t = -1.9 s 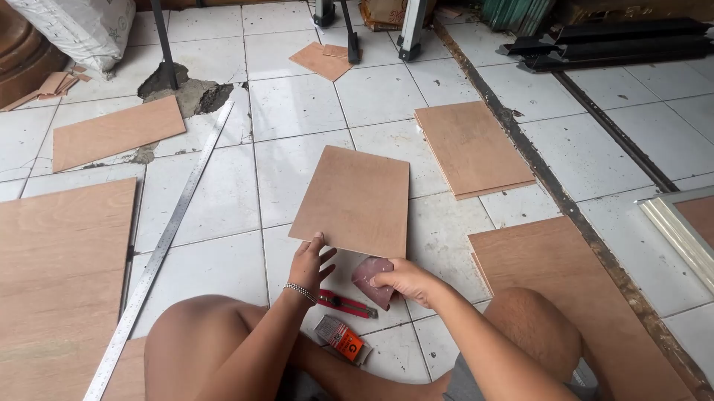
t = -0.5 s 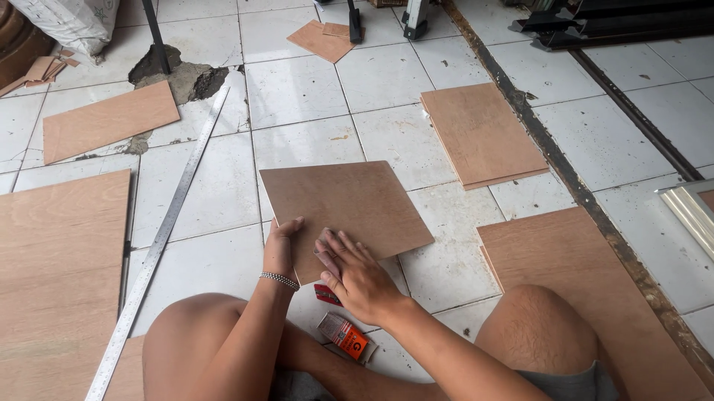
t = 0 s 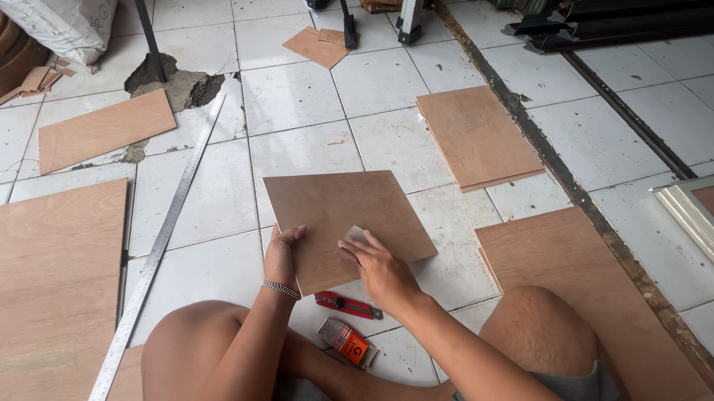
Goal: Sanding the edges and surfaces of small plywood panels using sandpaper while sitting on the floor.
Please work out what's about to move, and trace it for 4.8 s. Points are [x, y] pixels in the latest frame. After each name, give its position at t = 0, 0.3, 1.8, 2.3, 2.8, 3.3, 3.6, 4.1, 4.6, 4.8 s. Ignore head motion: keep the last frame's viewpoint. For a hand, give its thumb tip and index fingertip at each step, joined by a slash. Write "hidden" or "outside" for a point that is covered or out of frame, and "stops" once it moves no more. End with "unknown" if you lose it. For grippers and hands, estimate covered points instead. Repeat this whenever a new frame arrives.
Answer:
small rectangular plywood panel: [346, 223] [344, 220] [344, 222] [346, 221] [351, 219] [349, 215] [353, 213] [347, 210] [343, 203] [346, 204]
folded piece of sandpaper: [356, 242] [415, 221] [411, 226] [413, 221] [401, 212] [408, 204] [368, 207] [397, 187] [387, 181] [377, 182]
left hand: [306, 228]/[294, 213] [305, 229]/[294, 214] [293, 221]/[296, 222] [288, 219]/[294, 223] [289, 217]/[295, 220] [289, 209]/[292, 210] [288, 208]/[290, 208] [290, 202]/[287, 203] [290, 190]/[286, 189] [290, 193]/[283, 190]
right hand: [363, 258]/[350, 239] [410, 230]/[407, 216] [396, 231]/[403, 218] [400, 226]/[402, 211] [383, 222]/[394, 208] [394, 214]/[404, 201] [356, 225]/[362, 210] [382, 195]/[390, 183] [372, 187]/[379, 174] [367, 193]/[371, 179]

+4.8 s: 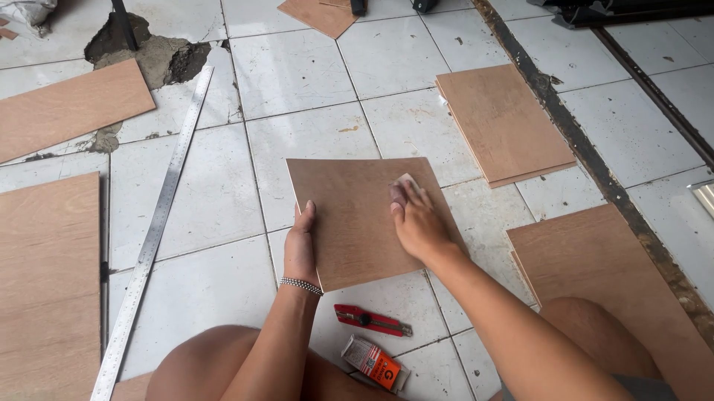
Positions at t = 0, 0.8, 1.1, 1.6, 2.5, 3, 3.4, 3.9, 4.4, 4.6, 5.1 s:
folded piece of sandpaper: [404, 189] [446, 218] [424, 227] [428, 206] [427, 225] [431, 232] [447, 221] [443, 222] [399, 221] [420, 195] [421, 175]
left hand: [310, 207]/[297, 199] [319, 211]/[302, 195] [312, 209]/[303, 200] [300, 203]/[293, 193] [299, 206]/[290, 195] [304, 209]/[296, 200] [309, 210]/[312, 209] [301, 205]/[309, 205] [299, 206]/[305, 204] [293, 209]/[301, 206] [299, 206]/[307, 205]
right hand: [395, 203]/[396, 184] [437, 238]/[441, 213] [413, 250]/[409, 229] [412, 222]/[415, 203] [421, 246]/[418, 225] [414, 254]/[406, 230] [427, 228]/[436, 213] [420, 229]/[428, 212] [378, 240]/[377, 218] [400, 207]/[400, 189] [397, 178]/[401, 165]

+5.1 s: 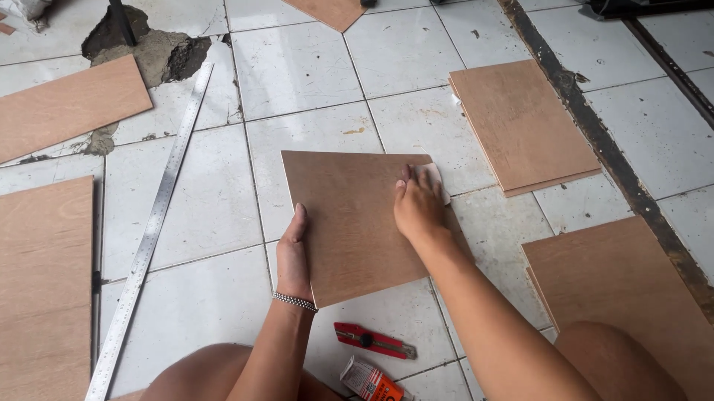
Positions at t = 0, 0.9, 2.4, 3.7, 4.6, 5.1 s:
small rectangular plywood panel: [371, 223] [367, 212] [379, 219] [386, 249] [387, 283] [389, 275]
folded piece of sandpaper: [425, 180] [426, 142] [359, 160] [473, 229] [460, 265] [464, 256]
left hand: [296, 216]/[305, 213] [301, 204]/[308, 198] [303, 212]/[301, 204] [344, 271]/[336, 268] [308, 289]/[282, 252] [331, 276]/[311, 235]
right hand: [400, 184]/[405, 170] [416, 145]/[419, 130] [347, 182]/[345, 170] [480, 234]/[480, 244] [463, 287]/[454, 249] [448, 256]/[455, 238]

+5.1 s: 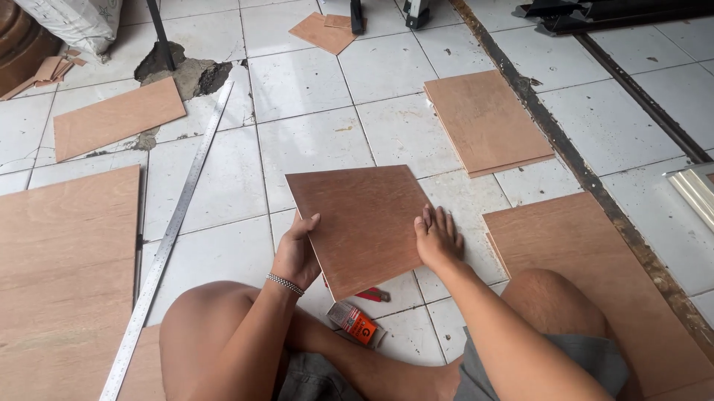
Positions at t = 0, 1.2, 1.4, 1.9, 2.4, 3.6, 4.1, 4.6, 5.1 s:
small rectangular plywood panel: [367, 226] [348, 219] stops
folded piece of sandpaper: [433, 219] [378, 230] [357, 230] [329, 241] [348, 240] [357, 240] [369, 243] [373, 230] [383, 228]
left hand: [319, 220]/[307, 197] [288, 217]/[293, 213] [288, 216]/[295, 213] [284, 211]/[298, 211] [286, 208]/[292, 210] stops
right hand: [418, 217]/[428, 206] [344, 245]/[352, 219] [332, 250]/[335, 222] [309, 276]/[308, 243] [314, 269]/[320, 232] [332, 270]/[327, 239] [348, 263]/[372, 235] [370, 240]/[374, 205] [388, 247]/[386, 239]

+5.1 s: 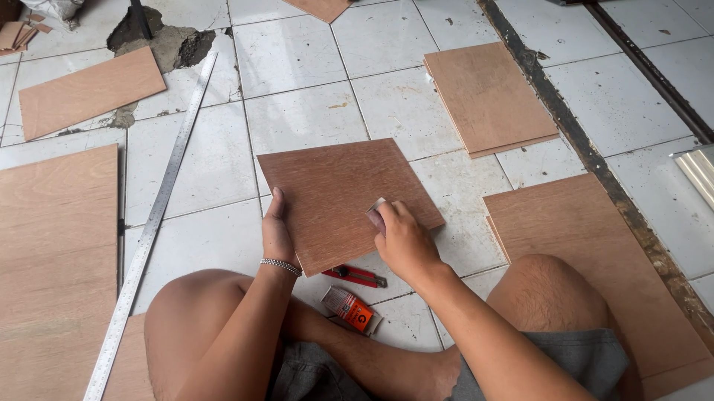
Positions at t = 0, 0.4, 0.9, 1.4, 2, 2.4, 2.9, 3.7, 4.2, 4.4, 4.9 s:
small rectangular plywood panel: [346, 202] [344, 202] [343, 203] [344, 204] [346, 204] [345, 204] [342, 203] [358, 208] stops
folded piece of sandpaper: [378, 213] [417, 206] [407, 211] [401, 213] [359, 221] [406, 208] [416, 200] [356, 205] [375, 206] [416, 189] [383, 195]
right hand: [383, 233]/[381, 224] [402, 209]/[420, 203] [406, 226]/[406, 206] [386, 227]/[401, 210] [354, 245]/[350, 216] [394, 221]/[402, 204] [408, 213]/[411, 200] [352, 226]/[341, 202] [370, 226]/[360, 200] [414, 208]/[414, 183] [379, 214]/[371, 187]

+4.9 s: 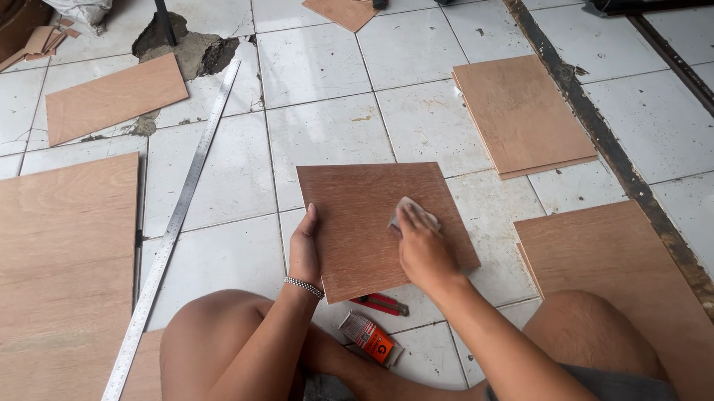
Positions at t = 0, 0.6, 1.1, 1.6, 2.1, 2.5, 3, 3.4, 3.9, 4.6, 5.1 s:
folded piece of sandpaper: [412, 217] [405, 208] [400, 225] [388, 231] [404, 208] [429, 182] [404, 164] [348, 158] [357, 162] [347, 173] [359, 211]
left hand: [309, 212]/[314, 213] [308, 211]/[313, 211] [308, 206]/[314, 210] [311, 206]/[315, 210] [312, 202]/[318, 206] [310, 204]/[310, 205] [323, 215]/[307, 179] [326, 217]/[310, 175] [325, 215]/[309, 172] [322, 220]/[308, 181] [317, 217]/[303, 180]
right hand: [407, 237]/[400, 208] [403, 227]/[392, 203] [401, 244]/[389, 215] [390, 254]/[376, 225] [401, 226]/[392, 197] [430, 200]/[432, 180] [398, 178]/[396, 154] [348, 181]/[336, 151] [356, 182]/[343, 154] [350, 193]/[338, 161] [361, 232]/[349, 201]

